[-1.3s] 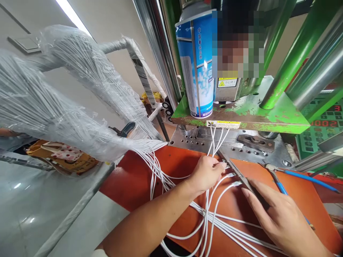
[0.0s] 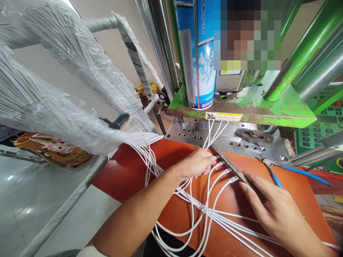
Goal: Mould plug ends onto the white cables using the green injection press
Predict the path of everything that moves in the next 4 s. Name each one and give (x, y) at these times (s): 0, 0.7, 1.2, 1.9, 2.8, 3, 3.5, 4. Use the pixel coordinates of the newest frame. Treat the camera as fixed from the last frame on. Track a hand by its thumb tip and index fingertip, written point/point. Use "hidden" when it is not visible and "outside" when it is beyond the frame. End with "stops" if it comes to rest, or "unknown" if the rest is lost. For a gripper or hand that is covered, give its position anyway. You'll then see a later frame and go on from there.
metal plug holder bar: (236, 171) (234, 169) (243, 183) (230, 174) (237, 174) (238, 172) (239, 173) (241, 176)
blue-handled cutting pliers: (281, 171) (281, 171) (269, 177) (237, 167) (288, 175) stops
set of four white cables: (212, 193) (219, 194) (217, 206) (216, 204) (219, 202) (221, 201) (215, 199) (215, 198)
left hand: (217, 158)/(214, 168) (218, 157)/(216, 163) (223, 156)/(225, 152) (217, 146)/(215, 150) (224, 156)/(224, 154) (226, 161)/(218, 166) (222, 165)/(216, 173) (222, 164)/(218, 174)
right hand: (244, 188)/(240, 180) (247, 184)/(245, 180) (273, 187)/(282, 193) (234, 177)/(241, 180) (253, 185)/(252, 175) (253, 189)/(251, 190) (254, 191)/(254, 193) (252, 198)/(251, 198)

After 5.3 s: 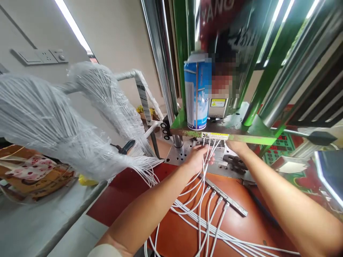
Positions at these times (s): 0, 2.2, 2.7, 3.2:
metal plug holder bar: (226, 198) (222, 189) hidden hidden
metal plug holder bar: (215, 143) (224, 182) stops
set of four white cables: (211, 218) (212, 214) (212, 163) (216, 163)
left hand: (211, 144)/(212, 149) outside/(218, 229) (223, 157)/(214, 160) (214, 153)/(216, 146)
right hand: (218, 133)/(220, 128) (237, 199)/(233, 197) unknown

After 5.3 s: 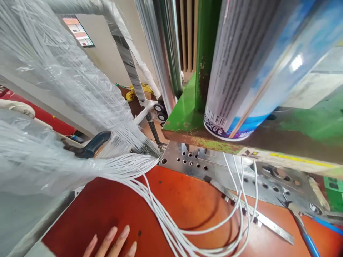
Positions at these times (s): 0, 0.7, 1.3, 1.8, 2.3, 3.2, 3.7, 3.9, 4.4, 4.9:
metal plug holder bar: (255, 214) (255, 214) (255, 214) (255, 214) (255, 214) (255, 213) outside outside outside outside
set of four white cables: (174, 234) (174, 234) outside outside outside outside outside outside outside outside

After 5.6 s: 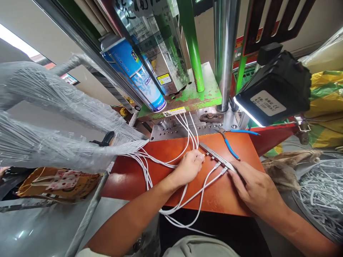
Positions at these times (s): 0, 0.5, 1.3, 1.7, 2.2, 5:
metal plug holder bar: (219, 158) (218, 159) (213, 158) (211, 159) (213, 164) (189, 179)
set of four white cables: (191, 133) (191, 133) (191, 133) (191, 133) (191, 133) (183, 130)
set of four white cables: (197, 189) (198, 185) (196, 185) (195, 184) (196, 188) (189, 193)
left hand: (205, 154)/(203, 162) (216, 154)/(214, 165) (201, 154)/(198, 160) (204, 152)/(202, 164) (204, 154)/(201, 163) (173, 106)/(181, 114)
right hand: (232, 173)/(226, 165) (229, 177)/(223, 169) (230, 174)/(226, 165) (231, 175)/(225, 167) (228, 178)/(224, 172) unknown

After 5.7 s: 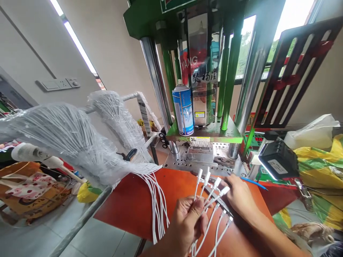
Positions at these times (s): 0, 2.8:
metal plug holder bar: (223, 202) (210, 178)
set of four white cables: (214, 234) (202, 166)
left hand: (204, 197)/(210, 209) (200, 154)/(202, 150)
right hand: (223, 180)/(226, 187) (206, 147)/(203, 145)

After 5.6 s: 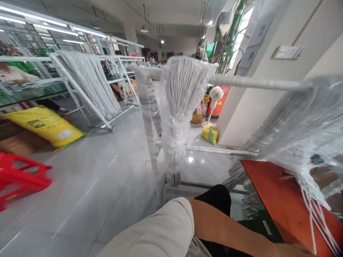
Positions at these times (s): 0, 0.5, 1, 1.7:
plastic-wrapped white cable bundle: (180, 114) (180, 114) (179, 110) (184, 102)

